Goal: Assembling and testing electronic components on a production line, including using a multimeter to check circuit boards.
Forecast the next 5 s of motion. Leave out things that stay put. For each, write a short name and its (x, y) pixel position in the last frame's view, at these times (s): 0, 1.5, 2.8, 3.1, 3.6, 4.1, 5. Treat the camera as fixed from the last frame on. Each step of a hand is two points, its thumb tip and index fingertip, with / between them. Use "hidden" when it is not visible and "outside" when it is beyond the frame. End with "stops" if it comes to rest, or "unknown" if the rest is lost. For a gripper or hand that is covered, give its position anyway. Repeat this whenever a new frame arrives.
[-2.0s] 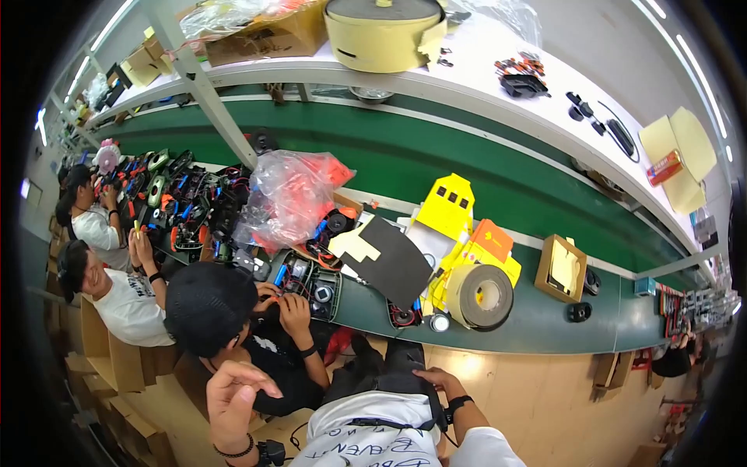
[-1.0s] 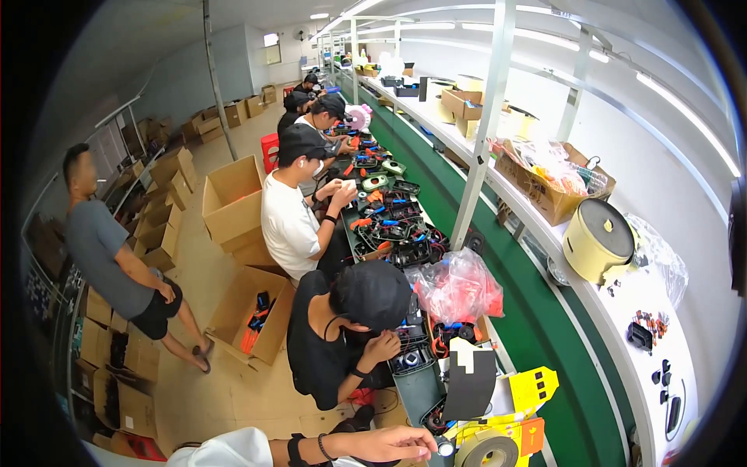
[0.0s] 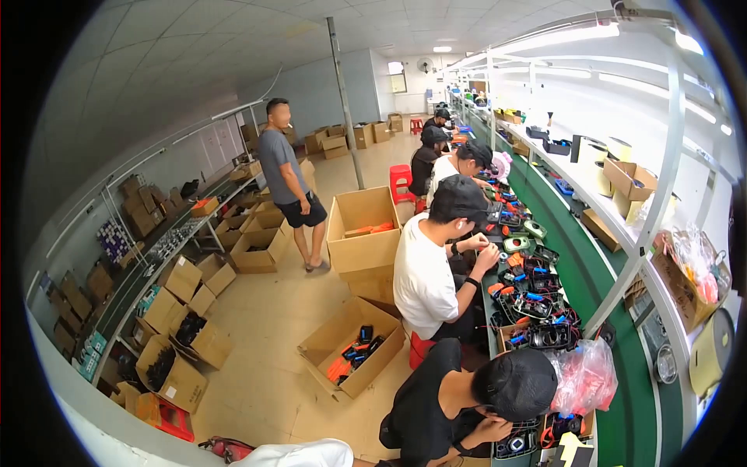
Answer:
left hand: outside outside outside outside outside outside (411, 460)/(415, 460)
right hand: (435, 464)/(442, 462) (498, 418)/(500, 420) outside outside (496, 427)/(500, 426) outside outside/(488, 462)

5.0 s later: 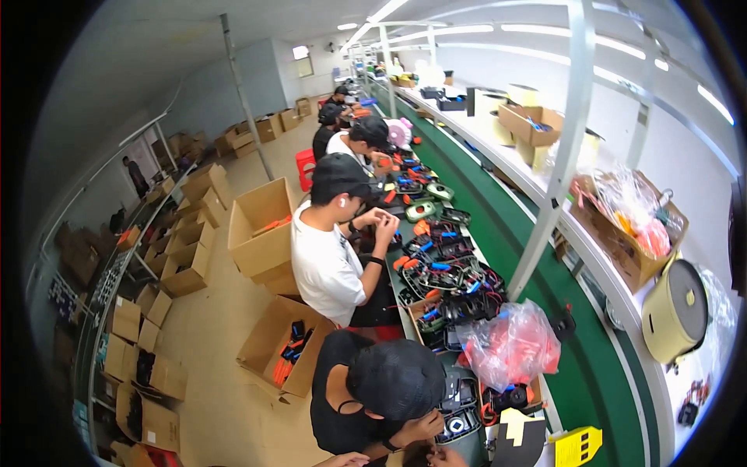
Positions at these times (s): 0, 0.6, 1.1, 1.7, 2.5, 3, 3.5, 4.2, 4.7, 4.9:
left hand: (352, 457)/(358, 455) (273, 463)/(280, 459) (201, 433)/(207, 432) (149, 353)/(155, 354) (187, 236)/(190, 237) (204, 206)/(206, 207) (246, 165)/(248, 167) (264, 146)/(265, 148) (288, 138)/(289, 140) (301, 133)/(302, 135)
right hand: (433, 455)/(435, 446) outside (276, 438)/(283, 434) (214, 350)/(219, 350) (210, 254)/(213, 255) (222, 200)/(225, 201) (257, 177)/(258, 178) (290, 149)/(291, 151) (302, 143)/(303, 145) (306, 136)/(308, 139)

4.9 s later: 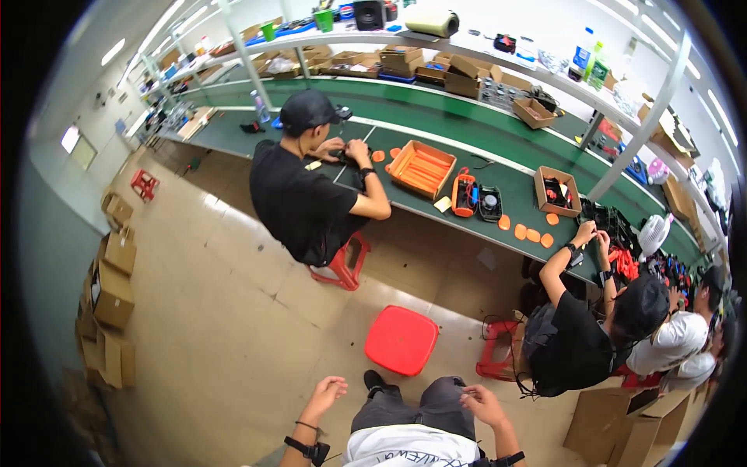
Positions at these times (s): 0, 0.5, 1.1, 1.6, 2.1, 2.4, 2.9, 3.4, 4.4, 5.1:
red plastic stool: (402, 340) (402, 340) (411, 322) (397, 365) hidden hidden hidden hidden hidden hidden
dark green housing half with speaker driver: (490, 203) (490, 203) (490, 203) (490, 203) (490, 203) (490, 203) (485, 190) (478, 186) stops
left hand: (337, 382)/(343, 381) (422, 287)/(426, 285) (422, 293)/(415, 283) (414, 295)/(413, 286) (434, 267)/(434, 265) (446, 219)/(445, 214) (462, 226)/(464, 217) (454, 198)/(458, 192) (458, 202)/(457, 198) (457, 203)/(456, 200)
right hand: (464, 397)/(464, 392) (477, 288)/(475, 285) (437, 302)/(447, 296) (425, 322)/(429, 320) (441, 260)/(439, 257) (478, 221)/(483, 222) (486, 212)/(487, 209) (476, 200)/(478, 191) (471, 208)/(466, 203) (465, 208)/(463, 204)

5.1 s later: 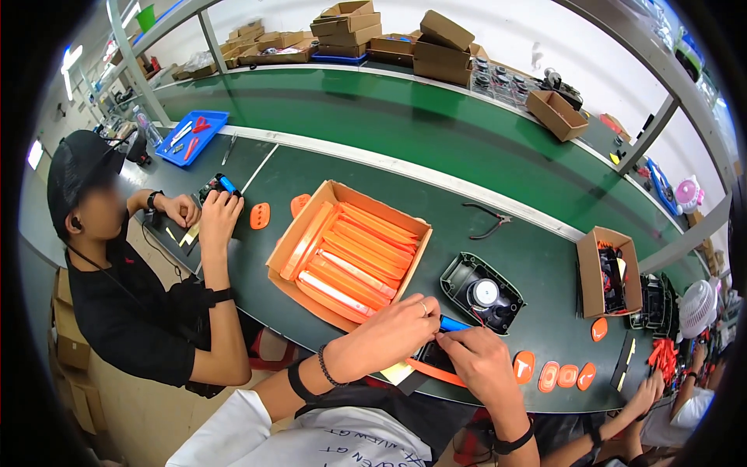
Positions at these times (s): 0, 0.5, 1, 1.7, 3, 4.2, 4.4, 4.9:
orange speaker housing half with blue battery: (439, 351) (436, 352) (441, 355) (447, 360) (468, 330) (459, 349) stops
left hand: (431, 336)/(429, 329) (427, 337)/(426, 331) (433, 335)/(432, 331) (440, 334)/(443, 326) (463, 311)/(457, 308) (447, 323)/(443, 321) (448, 327)/(447, 322) (459, 342)/(461, 334)
right hand: (450, 348)/(446, 339) (445, 347)/(446, 339) (452, 344)/(450, 337) (456, 340)/(457, 334) (228, 343)/(215, 306) (254, 360)/(241, 335) (244, 352)/(225, 314) (235, 345)/(214, 289)

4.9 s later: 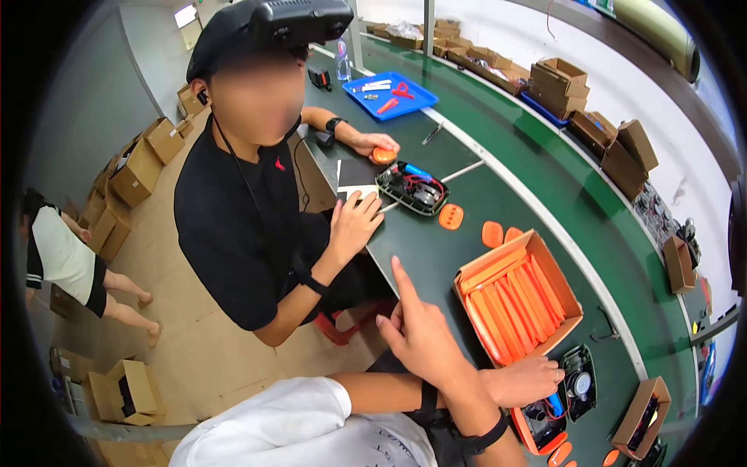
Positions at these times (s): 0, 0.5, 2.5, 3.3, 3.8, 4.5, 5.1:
orange speaker housing half with blue battery: (542, 420) (541, 421) (519, 438) (523, 427) (523, 425) (537, 419) (532, 417)
black adhesive foam sheet with yellow backing: (356, 179) (356, 179) (493, 283) (500, 286) stops
left hand: (537, 412)/(540, 407) (531, 407)/(537, 400) (541, 400)/(552, 391) (535, 400)/(540, 400) (538, 400)/(547, 397) (537, 398)/(540, 392) unknown
right hand: (384, 322)/(401, 262) (395, 327)/(404, 299) (498, 330)/(501, 310) (503, 336)/(512, 331) (518, 326)/(528, 319) (549, 406)/(557, 399) (545, 405)/(554, 400)

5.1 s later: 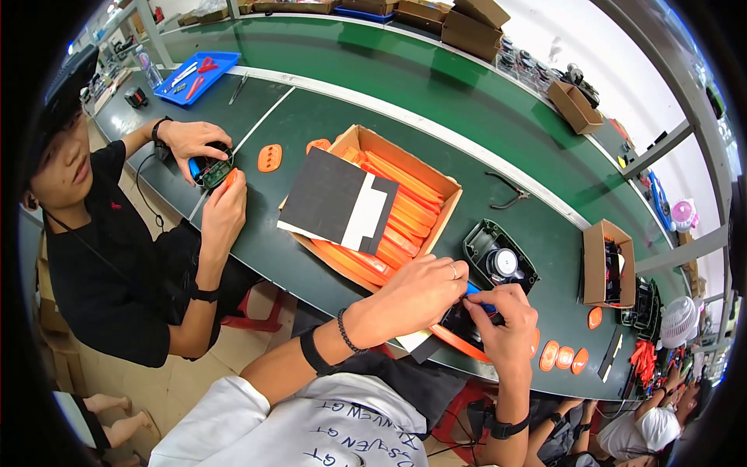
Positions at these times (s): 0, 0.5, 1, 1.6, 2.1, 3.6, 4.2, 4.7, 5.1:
orange speaker housing half with blue battery: (462, 325) (457, 324) (454, 322) (455, 319) (451, 317) (468, 327) (462, 325) (443, 322) (451, 317)
right hand: (471, 305)/(477, 296) (466, 310)/(471, 298) (467, 309)/(472, 298) (468, 306)/(472, 298) (461, 309)/(465, 300) (503, 313)/(515, 305) (493, 320)/(501, 299) (488, 309)/(486, 305) (489, 314)/(492, 305)

